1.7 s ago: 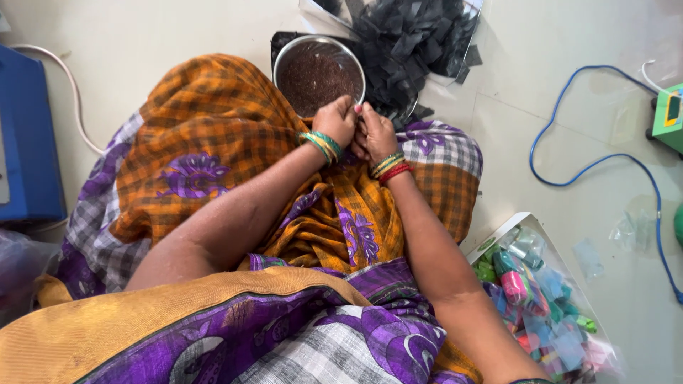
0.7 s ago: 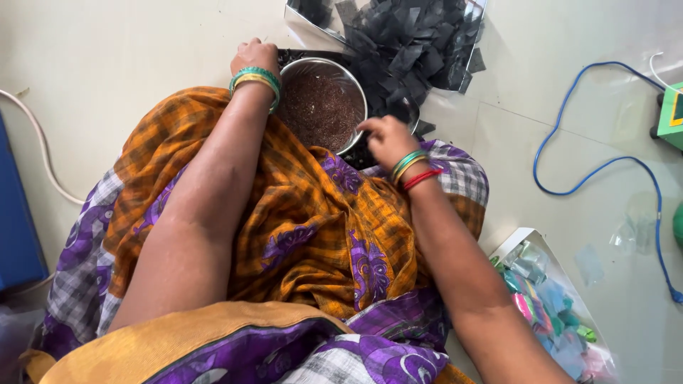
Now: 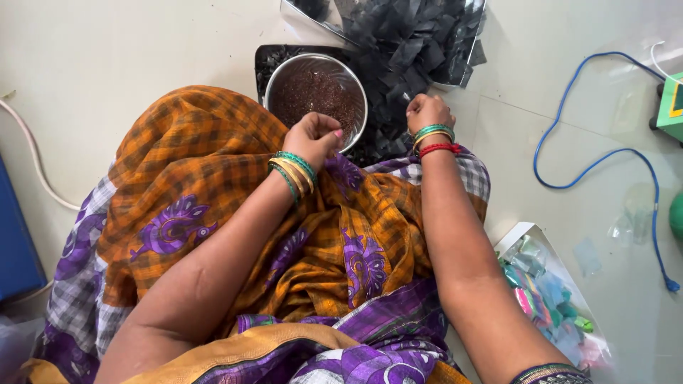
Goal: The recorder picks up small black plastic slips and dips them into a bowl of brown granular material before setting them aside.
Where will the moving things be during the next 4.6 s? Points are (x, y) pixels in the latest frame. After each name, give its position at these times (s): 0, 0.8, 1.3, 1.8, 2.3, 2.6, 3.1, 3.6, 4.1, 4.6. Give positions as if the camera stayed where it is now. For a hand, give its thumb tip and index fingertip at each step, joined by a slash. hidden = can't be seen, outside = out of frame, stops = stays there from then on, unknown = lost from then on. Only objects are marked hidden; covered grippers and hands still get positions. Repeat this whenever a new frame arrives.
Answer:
small black plastic slip: hidden (397, 120) (302, 101) (307, 96) (318, 122) (317, 121) (303, 98) (320, 124) (313, 127) (325, 137)
left hand: (341, 134)/(339, 129) (344, 138)/(345, 136) (298, 95)/(296, 94) (300, 100)/(300, 96) (314, 120)/(318, 115) (309, 120)/(314, 111) (297, 111)/(298, 100) (309, 122)/(313, 116) (308, 128)/(316, 121) (315, 138)/(320, 131)
right hand: (410, 117)/(409, 111) (400, 116)/(397, 113) (357, 127)/(355, 126) (328, 139)/(322, 142) (324, 114)/(319, 111) (327, 115)/(313, 108) (319, 136)/(315, 137) (327, 115)/(323, 110) (325, 131)/(310, 119) (334, 137)/(334, 131)

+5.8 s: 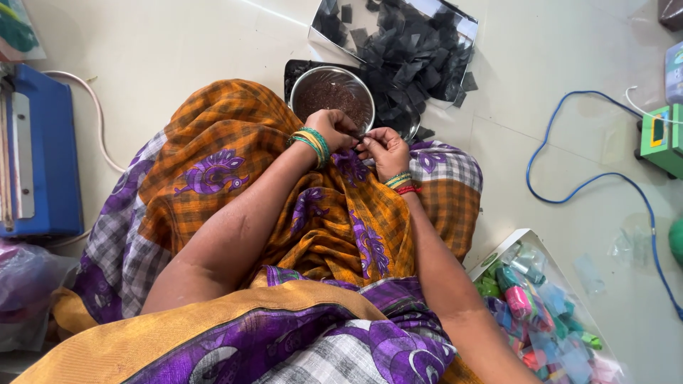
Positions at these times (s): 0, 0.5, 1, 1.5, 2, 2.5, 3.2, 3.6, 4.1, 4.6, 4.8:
left hand: (352, 143)/(354, 134) (358, 137)/(356, 130) (355, 140)/(341, 116) (356, 134)/(358, 134) (356, 144)/(357, 139) (364, 145)/(367, 144) (360, 130)/(369, 128) (355, 140)/(353, 137) (358, 114)/(352, 111) (361, 139)/(363, 131) (361, 133)/(362, 132)

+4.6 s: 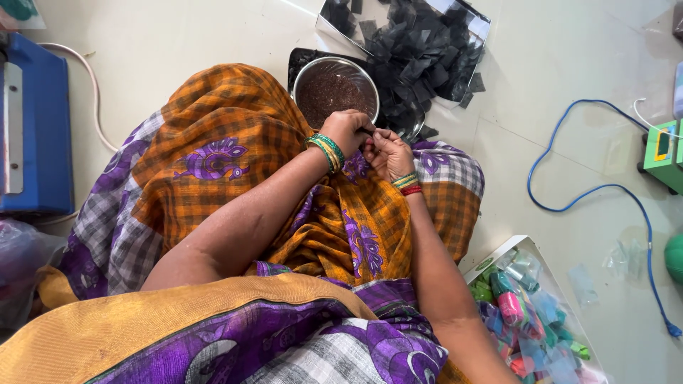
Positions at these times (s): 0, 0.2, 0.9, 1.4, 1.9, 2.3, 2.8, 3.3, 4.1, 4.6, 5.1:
left hand: (367, 136)/(370, 127) (368, 129)/(369, 128) (381, 147)/(380, 148) (368, 126)/(371, 128) (373, 132)/(364, 133) (361, 131)/(360, 130) (359, 132)/(355, 127) (359, 133)/(352, 122) (366, 130)/(361, 140) (360, 144)/(357, 137) (359, 141)/(360, 138)
right hand: (379, 132)/(376, 131) (380, 131)/(374, 131) (411, 119)/(379, 115) (381, 131)/(375, 119) (383, 127)/(379, 122) (372, 138)/(365, 132) (362, 139)/(365, 120) (366, 135)/(362, 128) (367, 131)/(367, 135) (365, 138)/(358, 142) (369, 141)/(368, 146)

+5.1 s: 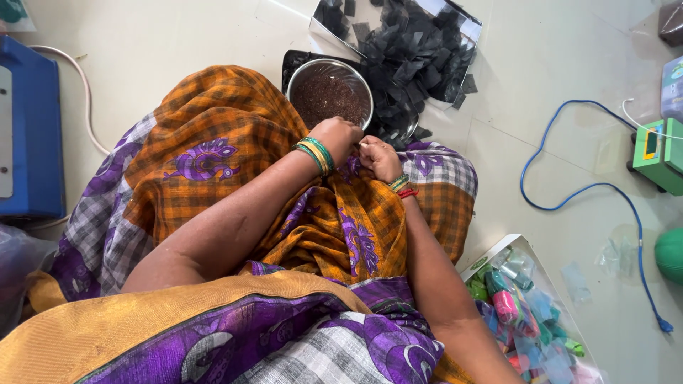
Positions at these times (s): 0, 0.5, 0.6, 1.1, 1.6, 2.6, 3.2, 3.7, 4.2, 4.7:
small black plastic slip: (361, 142) (365, 137) (359, 140) (361, 134) (369, 137) (361, 140) (382, 144) hidden hidden hidden
left hand: (353, 145)/(355, 142) (366, 131)/(358, 142) (360, 122)/(355, 152) (362, 130)/(355, 146) (370, 139)/(359, 136) (366, 141)/(358, 149) (380, 147)/(379, 146) (328, 80)/(331, 78) (303, 72)/(305, 64) (381, 140)/(369, 134)
right hand: (364, 146)/(362, 150) (370, 140)/(365, 148) (366, 140)/(360, 145) (367, 136)/(360, 146) (374, 134)/(372, 144) (369, 136)/(365, 146) (389, 147)/(386, 162) (419, 119)/(416, 141) (441, 110)/(439, 108) (392, 139)/(396, 130)

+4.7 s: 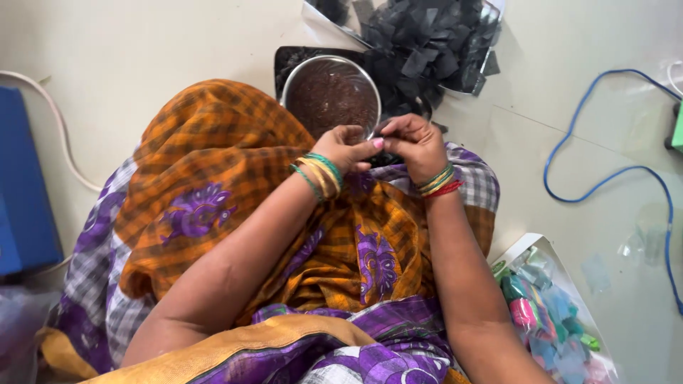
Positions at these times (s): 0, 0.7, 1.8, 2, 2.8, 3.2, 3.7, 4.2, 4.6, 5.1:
small black plastic slip: (379, 134) (314, 90) (338, 115) (337, 115) (331, 118) (339, 126) (348, 130) (343, 129) stops
left hand: (377, 141)/(364, 132) (313, 88)/(312, 80) (334, 114)/(338, 114) (330, 113)/(334, 112) (322, 121)/(327, 120) (333, 128)/(336, 124) (332, 126)/(335, 119) (330, 124)/(334, 120) (329, 129)/(332, 125) (332, 127)/(329, 119)
right hand: (389, 138)/(393, 129) (329, 153)/(332, 142) (343, 104)/(334, 103) (348, 102)/(336, 100) (358, 117)/(345, 108) (362, 123)/(358, 123) (356, 133)/(353, 126) (352, 134)/(350, 123) (351, 130)/(348, 121) (348, 132)/(342, 124)

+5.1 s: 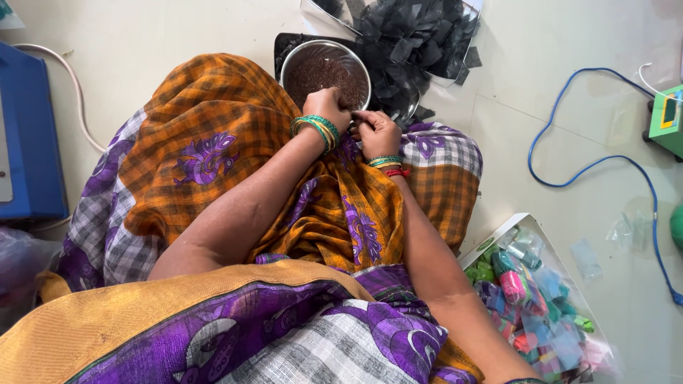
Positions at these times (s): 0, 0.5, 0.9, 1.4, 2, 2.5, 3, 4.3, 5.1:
left hand: (345, 113)/(342, 106) (350, 114)/(348, 106) (353, 115)/(352, 110) (345, 119)/(333, 101) (355, 120)/(356, 116) (352, 118)/(344, 109) (354, 118)/(352, 114) (350, 118)/(347, 119) (364, 125)/(369, 107)
right hand: (360, 119)/(354, 111) (358, 117)/(356, 115) (361, 119)/(358, 112) (351, 124)/(352, 116) (360, 120)/(365, 117) (356, 124)/(358, 113) (363, 123)/(362, 122) (363, 120)/(363, 102) (374, 118)/(376, 114)

